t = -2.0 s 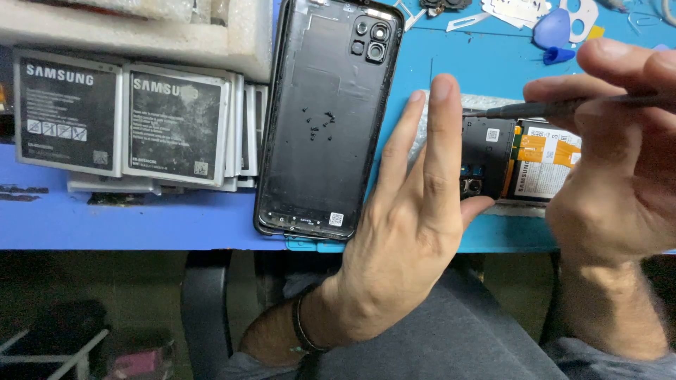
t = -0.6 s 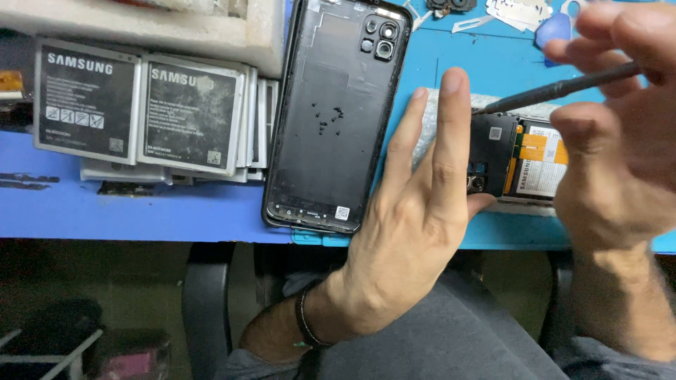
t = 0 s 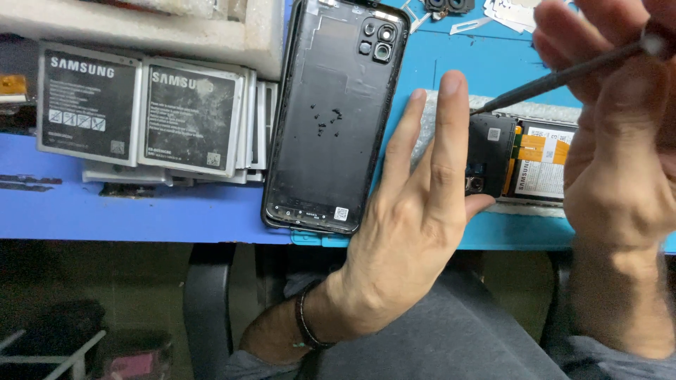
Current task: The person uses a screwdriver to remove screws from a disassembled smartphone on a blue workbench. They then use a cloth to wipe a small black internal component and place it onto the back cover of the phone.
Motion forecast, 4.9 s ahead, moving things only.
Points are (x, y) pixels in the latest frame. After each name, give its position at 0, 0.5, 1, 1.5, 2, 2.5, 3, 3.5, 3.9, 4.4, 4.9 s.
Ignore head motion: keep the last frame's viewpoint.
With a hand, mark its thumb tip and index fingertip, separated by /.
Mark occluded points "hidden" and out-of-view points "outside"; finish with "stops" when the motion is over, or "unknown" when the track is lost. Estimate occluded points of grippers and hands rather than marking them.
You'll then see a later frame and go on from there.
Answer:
grey precision screwdriver: (565, 76) (560, 94) (565, 84) (546, 104) (566, 77) (549, 101) (566, 77) (566, 129) (551, 124) (555, 119) (551, 124)
right hand: (643, 73)/outside (610, 71)/(638, 32) (635, 79)/(650, 11) (563, 94)/(610, 52) (630, 78)/outside (585, 85)/(632, 38) (612, 93)/outside (647, 115)/outside (608, 105)/(649, 78) (523, 112)/(621, 74) (547, 120)/(614, 83)

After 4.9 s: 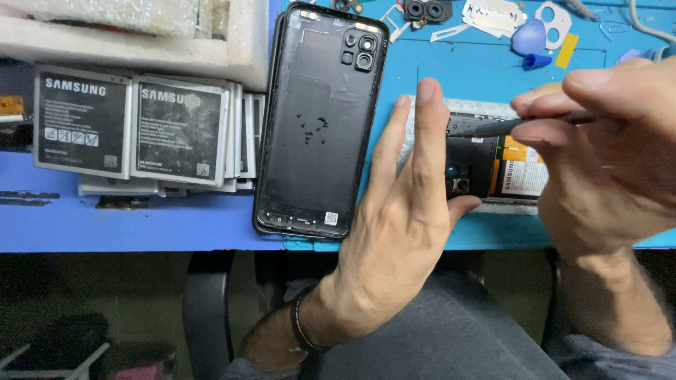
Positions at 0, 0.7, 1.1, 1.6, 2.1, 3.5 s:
grey precision screwdriver: (528, 125) (533, 120) (533, 111) (527, 115) (532, 102) (535, 103)
right hand: (524, 121)/(583, 84) (579, 104)/(607, 74) (592, 95)/(608, 57) (563, 114)/(600, 63) (604, 96)/(612, 31) (599, 103)/(612, 27)

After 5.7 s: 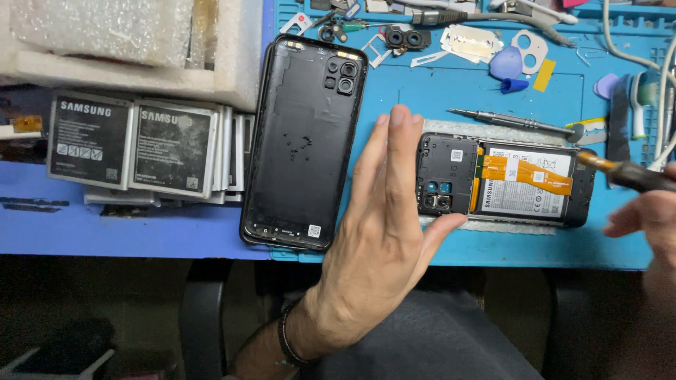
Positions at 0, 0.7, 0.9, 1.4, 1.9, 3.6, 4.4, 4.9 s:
brown-handled screwdriver with gold collar: hidden (545, 168) (557, 178) (532, 178) (535, 205) (599, 249) (566, 244) (604, 200)
left hand: (469, 218)/(410, 129) (468, 220)/(408, 130) (467, 219)/(406, 130) (468, 219)/(411, 132) (471, 218)/(412, 137) (474, 224)/(423, 146) stops

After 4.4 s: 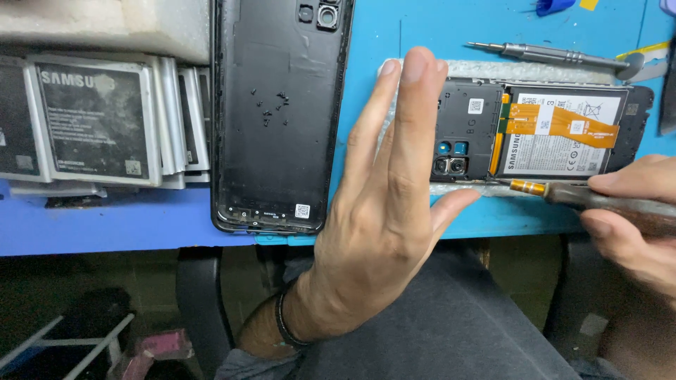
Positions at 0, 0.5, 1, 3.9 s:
brown-handled screwdriver with gold collar: (591, 198) (631, 143) (611, 101) outside
left hand: (490, 189)/(429, 93) (487, 190)/(432, 94) (507, 189)/(452, 89) (513, 197)/(472, 60)
right hand: (592, 218)/(596, 182) (665, 169)/(637, 166) (629, 123)/(621, 126) unknown

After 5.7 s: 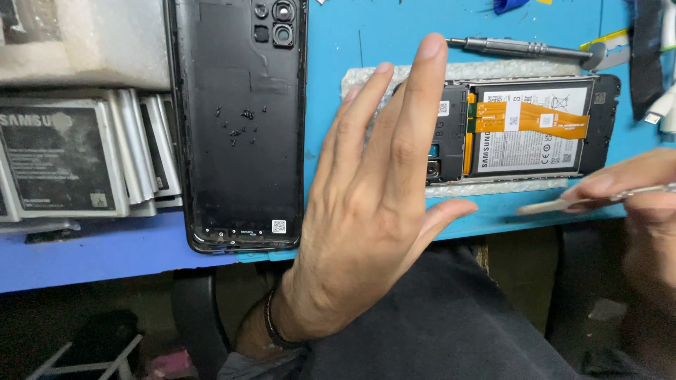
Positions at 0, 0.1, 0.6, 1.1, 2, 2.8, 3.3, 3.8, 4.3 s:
flat metal pry tool: (602, 198) (590, 201) (574, 172) (560, 178) (568, 187) (576, 218) (574, 191) (570, 203) (574, 199)
left hand: (478, 204)/(435, 79) (477, 190)/(429, 74) (469, 200)/(428, 74) (470, 208)/(429, 75) (469, 189)/(423, 74) (474, 209)/(414, 63) (463, 194)/(422, 64) (468, 199)/(416, 66) (469, 198)/(421, 64)
right hand: (647, 184)/(592, 191) (655, 209)/(574, 194) (553, 165)/(519, 166) (530, 170)/(512, 163) (510, 180)/(503, 160) (529, 193)/(521, 212) (536, 172)/(516, 153) (516, 171)/(503, 174) (521, 186)/(507, 162)

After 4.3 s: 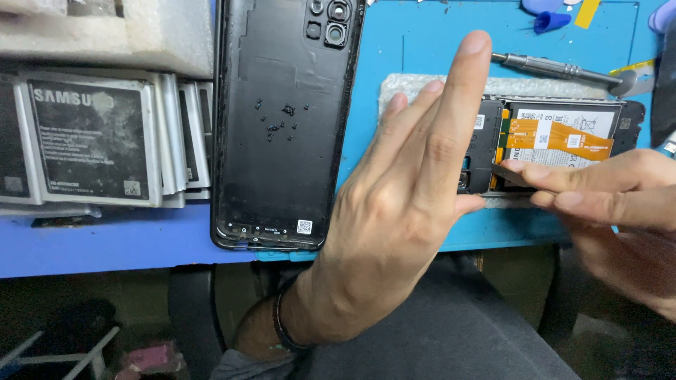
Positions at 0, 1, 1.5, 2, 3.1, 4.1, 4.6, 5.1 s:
flat metal pry tool: (591, 214) (572, 236) (564, 251) (569, 271) (552, 281) (545, 276) (558, 278) (621, 216)
black motherboard cover: (480, 146) (480, 146) (480, 146) (480, 146) (480, 146) (480, 146) (495, 148) (498, 152)
left hand: (491, 207)/(483, 71) (497, 217)/(500, 84) (494, 218)/(497, 83) (496, 213)/(493, 81) (497, 226)/(508, 75) (492, 201)/(495, 58) (490, 200)/(511, 80) (489, 215)/(518, 89)
right hand: (539, 198)/(526, 175) (548, 232)/(564, 243) (548, 247)/(511, 207) (541, 262)/(505, 215) (541, 271)/(525, 229) (518, 261)/(513, 220) (526, 264)/(539, 259) (599, 209)/(581, 180)

